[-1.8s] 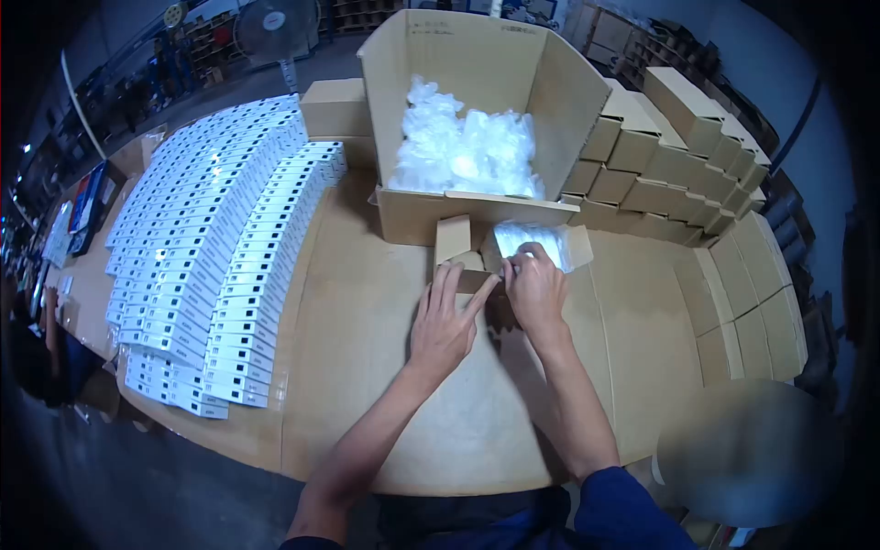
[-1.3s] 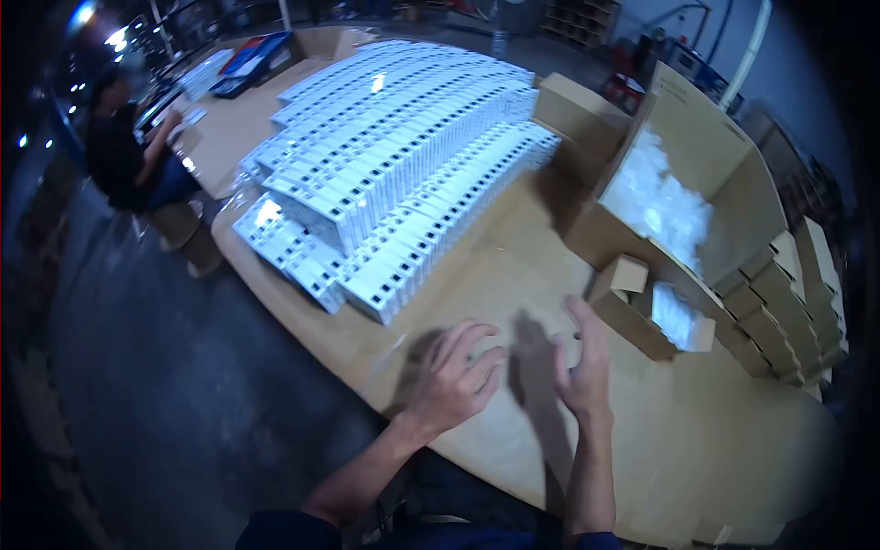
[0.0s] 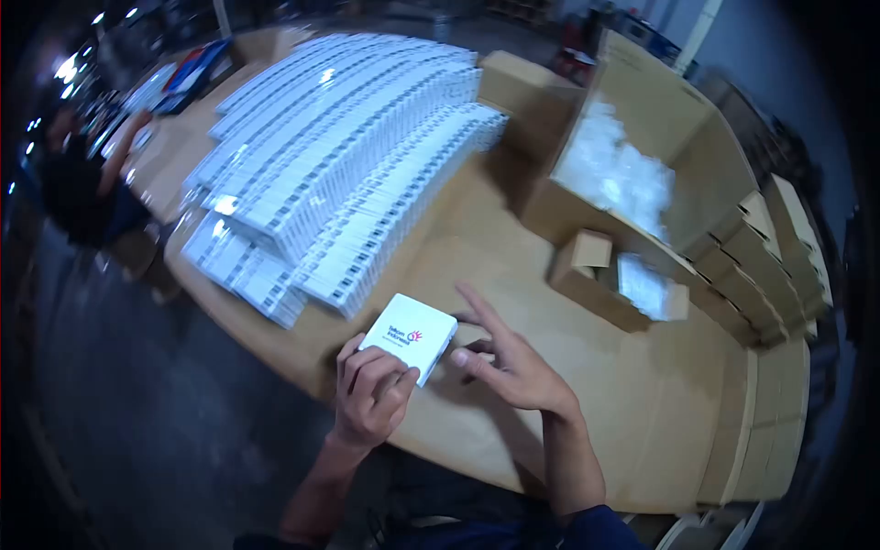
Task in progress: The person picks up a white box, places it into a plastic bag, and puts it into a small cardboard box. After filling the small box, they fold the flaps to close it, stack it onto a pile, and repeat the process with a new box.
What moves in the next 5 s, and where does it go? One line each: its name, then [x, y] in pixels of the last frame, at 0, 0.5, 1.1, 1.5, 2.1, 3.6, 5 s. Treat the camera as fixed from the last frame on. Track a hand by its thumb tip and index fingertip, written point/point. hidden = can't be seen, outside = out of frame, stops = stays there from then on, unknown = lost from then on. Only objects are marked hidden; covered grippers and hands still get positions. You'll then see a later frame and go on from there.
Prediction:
white box with red logo: [408, 338] [659, 220] [661, 150] [685, 169] [606, 358] [598, 388] [631, 382]
clear plastic bag: hidden hidden [631, 159] [656, 185] [609, 369] [586, 413] [571, 416]
left hand: [409, 377]/[413, 377] [608, 192]/[627, 176] [635, 124]/[632, 122] [654, 142]/[646, 154] [629, 368]/[644, 329] [590, 405]/[597, 397] [572, 430]/[569, 393]
right hand: [456, 354]/[459, 294] [670, 237]/[657, 227] [640, 157]/[652, 143] [690, 173]/[681, 196] [635, 360]/[605, 363] [583, 410]/[586, 404] [647, 397]/[653, 389]

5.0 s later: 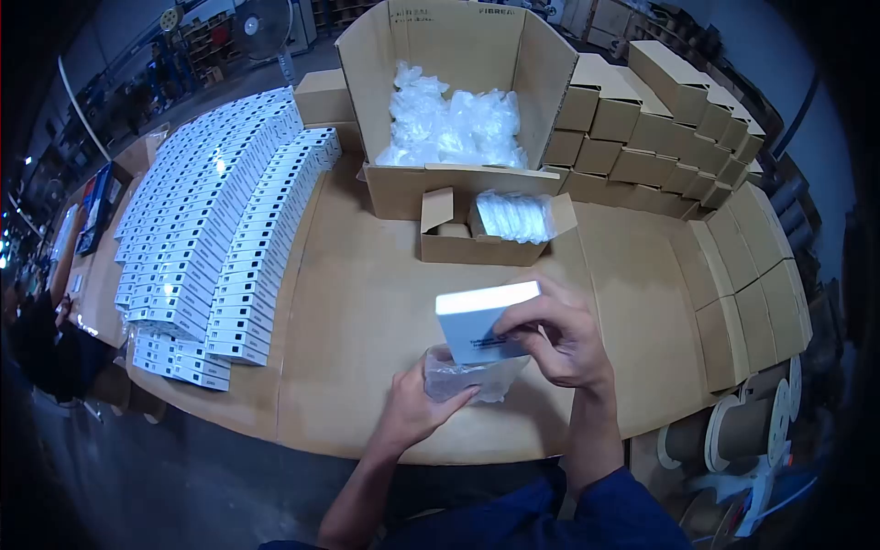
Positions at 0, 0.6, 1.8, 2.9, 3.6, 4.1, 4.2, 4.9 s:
white box with red logo: [487, 323] [453, 337] [452, 352] [456, 355] [471, 198] [478, 209] stops
clear plastic bag: [467, 377] [454, 374] [447, 355] [453, 358] [467, 194] [475, 206] [473, 210] [476, 213]
left hand: [475, 390]/[456, 355] [420, 352]/[438, 342] [432, 349]/[438, 329] [437, 359]/[441, 336] [430, 263]/[435, 229] [426, 272]/[417, 227] [425, 273]/[417, 227] [345, 351]/[330, 316]
right hand: [511, 332]/[502, 323] [491, 330]/[476, 292] [469, 358]/[468, 336] [471, 363]/[470, 336] [488, 223]/[494, 216] [478, 222]/[486, 212] [475, 224]/[484, 217] [476, 225]/[481, 203]

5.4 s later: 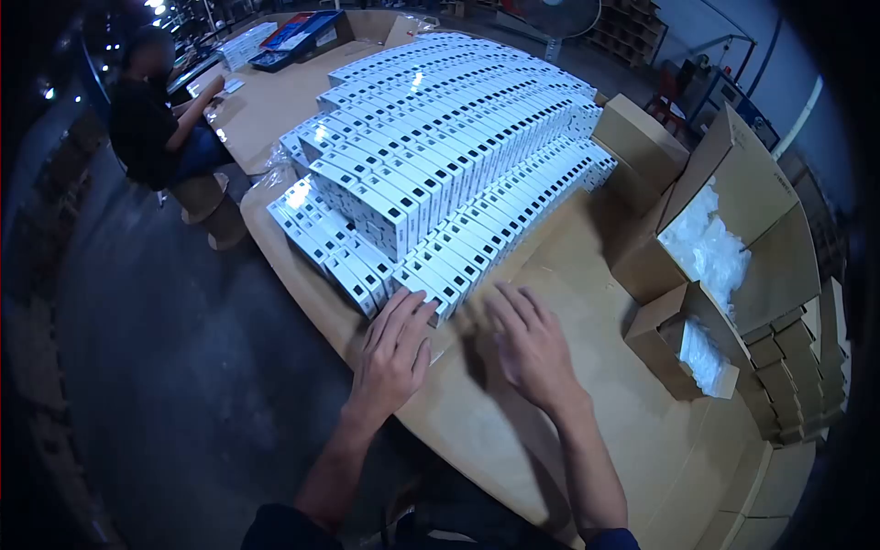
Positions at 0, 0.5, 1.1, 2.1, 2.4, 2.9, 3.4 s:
white box with red logo: [417, 298] [413, 324] [671, 338] [754, 255] [747, 250] [761, 248] [777, 245]
clear plastic bag: hidden hidden hidden [728, 242] [723, 243] [729, 247] [745, 251]
left hand: [422, 342]/[431, 306] [407, 353]/[418, 334] [660, 361]/[687, 345] [726, 227]/[727, 221] [738, 199]/[735, 198] [716, 231]/[723, 216] [750, 230]/[745, 210]
right hand: [501, 339]/[490, 299] [486, 340]/[471, 291] [685, 350]/[683, 322] [741, 257]/[747, 253] [740, 252]/[740, 256] [757, 246]/[753, 250] [770, 245]/[769, 251]

